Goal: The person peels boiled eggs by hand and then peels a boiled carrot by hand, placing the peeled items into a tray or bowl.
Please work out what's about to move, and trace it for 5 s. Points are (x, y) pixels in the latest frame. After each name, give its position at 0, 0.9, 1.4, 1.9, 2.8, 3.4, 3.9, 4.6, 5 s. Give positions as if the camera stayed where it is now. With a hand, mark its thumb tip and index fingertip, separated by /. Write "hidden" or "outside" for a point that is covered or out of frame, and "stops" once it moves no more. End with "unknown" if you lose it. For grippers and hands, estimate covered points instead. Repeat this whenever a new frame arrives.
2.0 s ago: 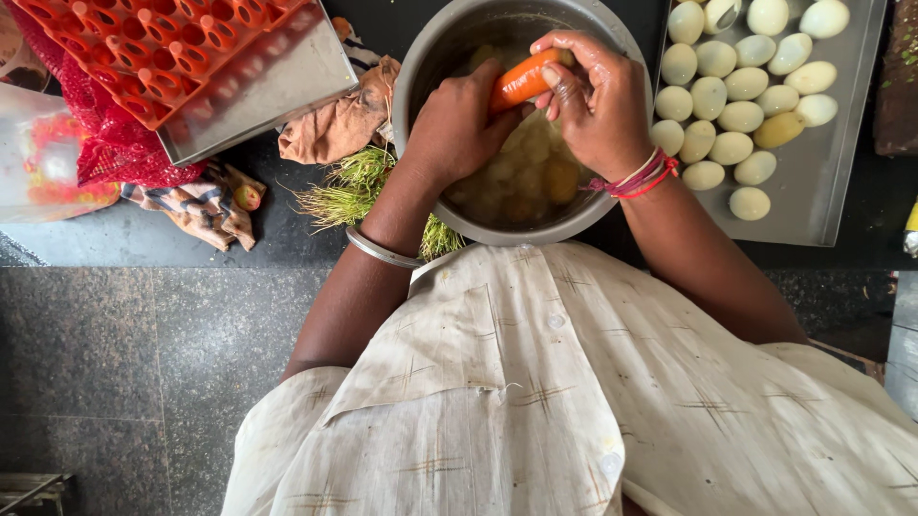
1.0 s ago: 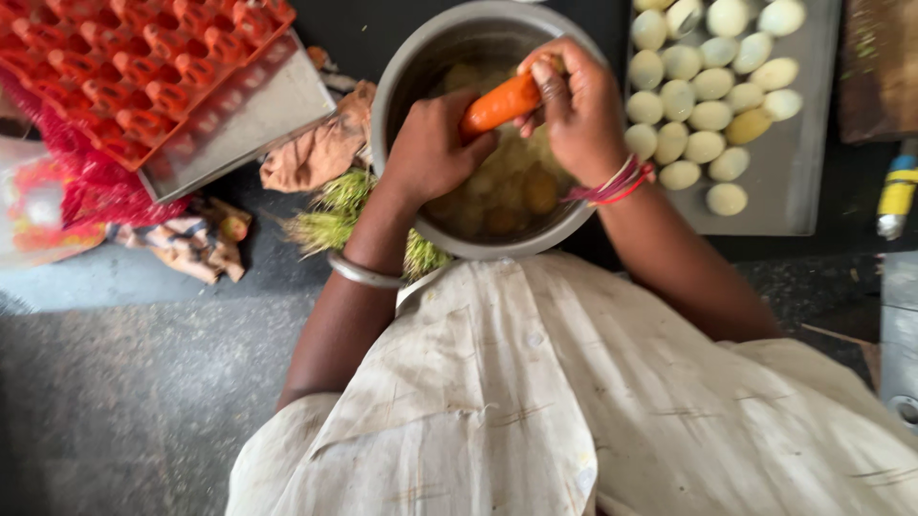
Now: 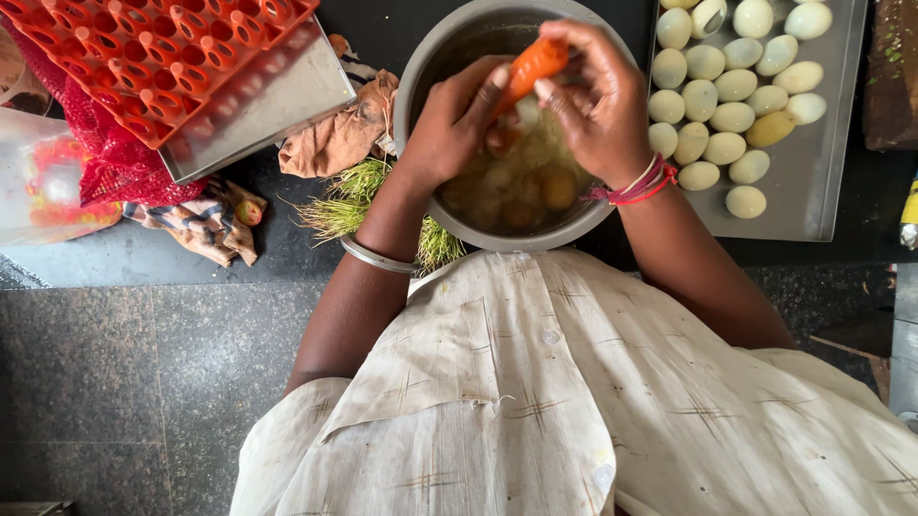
boiled orange carrot: (516, 82) (515, 94) (507, 117) (512, 115) (509, 122) (500, 134) (504, 117) stops
left hand: (501, 71)/(515, 66) (501, 81)/(531, 66) (511, 72)/(543, 74) (514, 67)/(545, 65) (505, 76)/(538, 87) (508, 85)/(536, 108) (504, 107)/(528, 66) (500, 112)/(527, 71) (495, 110)/(529, 69)
right hand: (534, 92)/(538, 40) (560, 65)/(553, 28) (540, 69)/(547, 50) (541, 86)/(543, 81) (535, 84)/(541, 83) (530, 106)/(530, 66) (545, 84)/(545, 41) (553, 77)/(548, 49) (551, 76)/(549, 45)

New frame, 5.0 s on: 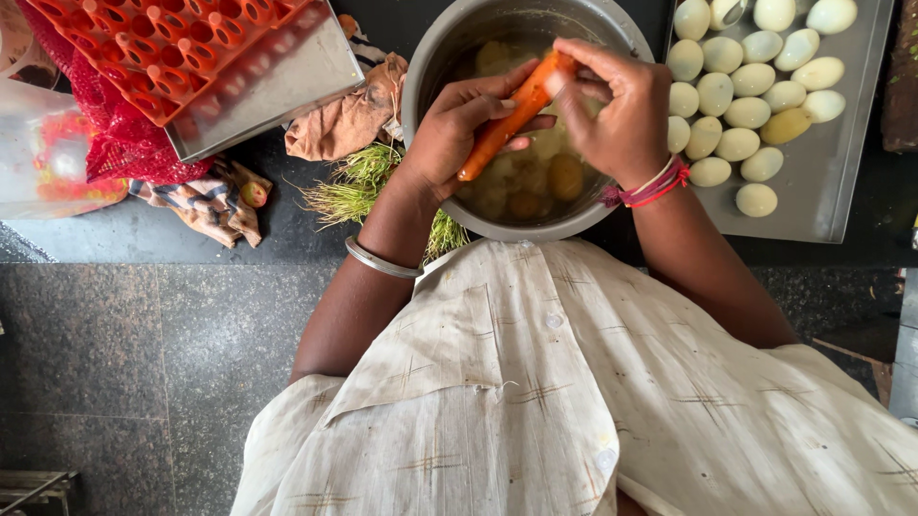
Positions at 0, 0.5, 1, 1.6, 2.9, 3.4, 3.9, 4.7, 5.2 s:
left hand: (501, 106)/(537, 65) (510, 108)/(526, 59) (515, 118)/(527, 62) (517, 119)/(522, 58) (525, 143)/(532, 76) stops
right hand: (558, 72)/(557, 41) (548, 78)/(564, 43) (569, 62)/(563, 48) (551, 88)/(555, 52) (548, 69)/(561, 52) (565, 54)/(568, 49) (559, 66)/(558, 55) (545, 91)/(558, 54) (542, 91)/(554, 42)

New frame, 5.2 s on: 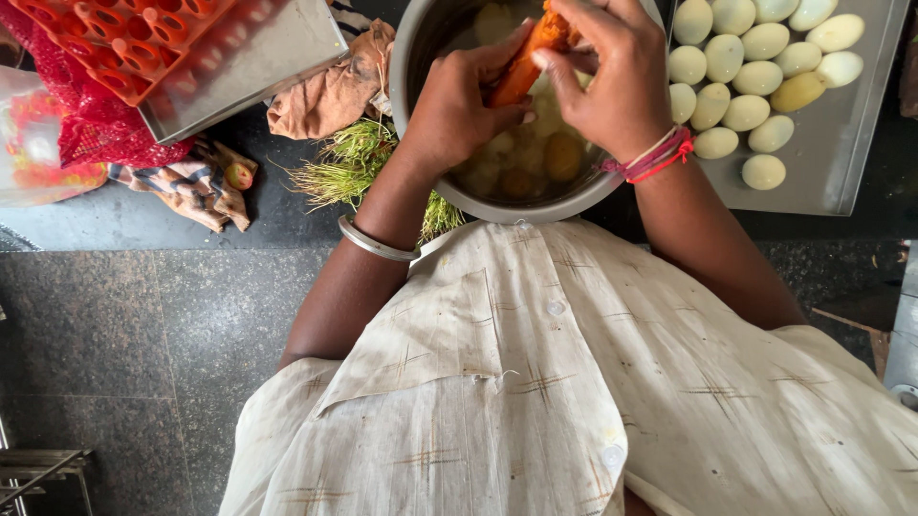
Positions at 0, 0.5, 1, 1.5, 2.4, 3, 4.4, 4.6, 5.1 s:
boiled orange carrot: (516, 77) (514, 78) (518, 77) (514, 77) (503, 75) (504, 69) (508, 56) stops
left hand: (530, 117)/(523, 17) (528, 118)/(523, 15) (529, 117)/(526, 12) (525, 110)/(537, 38) (515, 97)/(535, 56) (516, 89)/(510, 18) (519, 81)/(510, 13) stops
right hand: (540, 57)/(551, 1) (550, 47)/outside (577, 21)/(565, 2) (572, 36)/(550, 18) (594, 35)/(555, 15) (538, 56)/(538, 16) (571, 16)/(564, 5) (578, 13)/(570, 10) (563, 20)/(575, 20)

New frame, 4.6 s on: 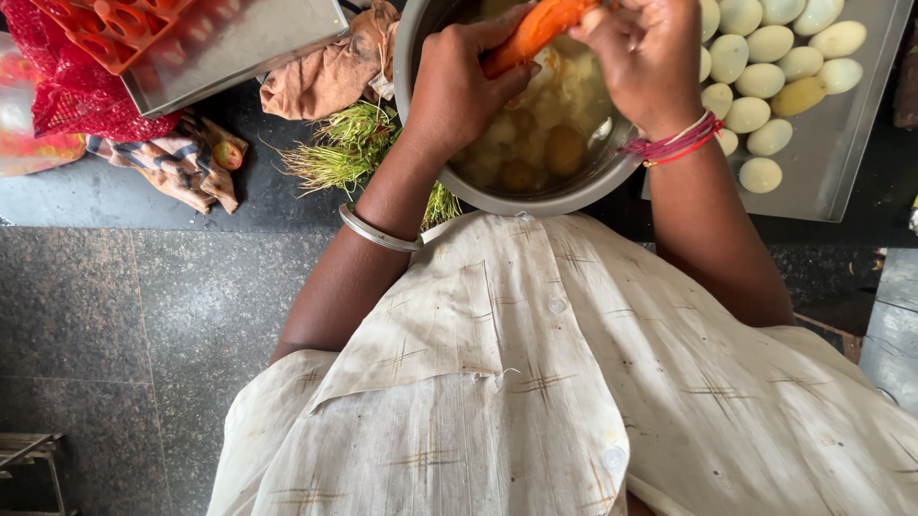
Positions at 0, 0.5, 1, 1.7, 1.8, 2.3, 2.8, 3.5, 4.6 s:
left hand: (533, 70)/outside (532, 67)/(522, 1) (529, 72)/outside (518, 82)/outside (517, 85)/outside (518, 83)/(530, 2) (524, 78)/(543, 9) (513, 71)/(547, 18) (519, 79)/(533, 22)
right hand: (597, 3)/outside (579, 9)/(592, 10) outside/(580, 2) (548, 54)/(554, 5) (555, 35)/(556, 4) (556, 34)/(558, 10) (552, 49)/(563, 17) outside unknown

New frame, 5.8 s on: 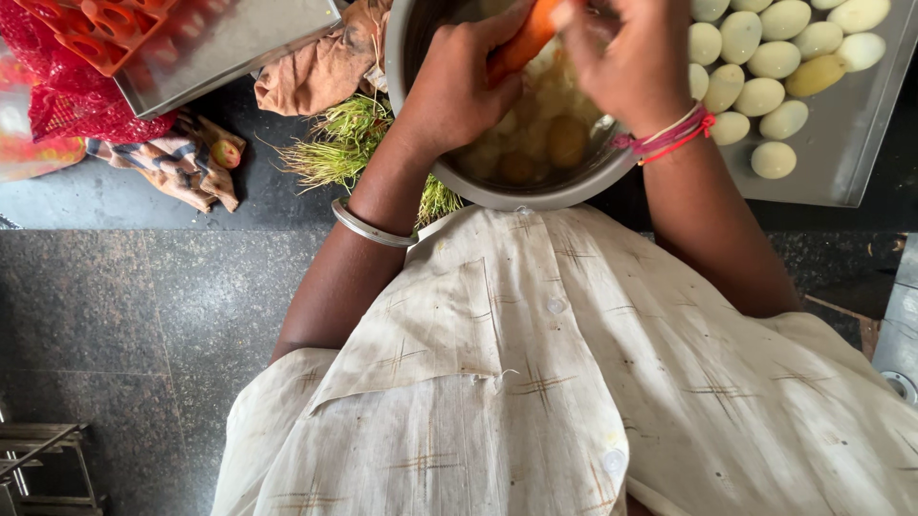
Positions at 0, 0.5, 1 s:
left hand: (517, 83)/outside (517, 79)/(524, 1) (531, 64)/(534, 9)
right hand: (559, 22)/(570, 11) outside outside

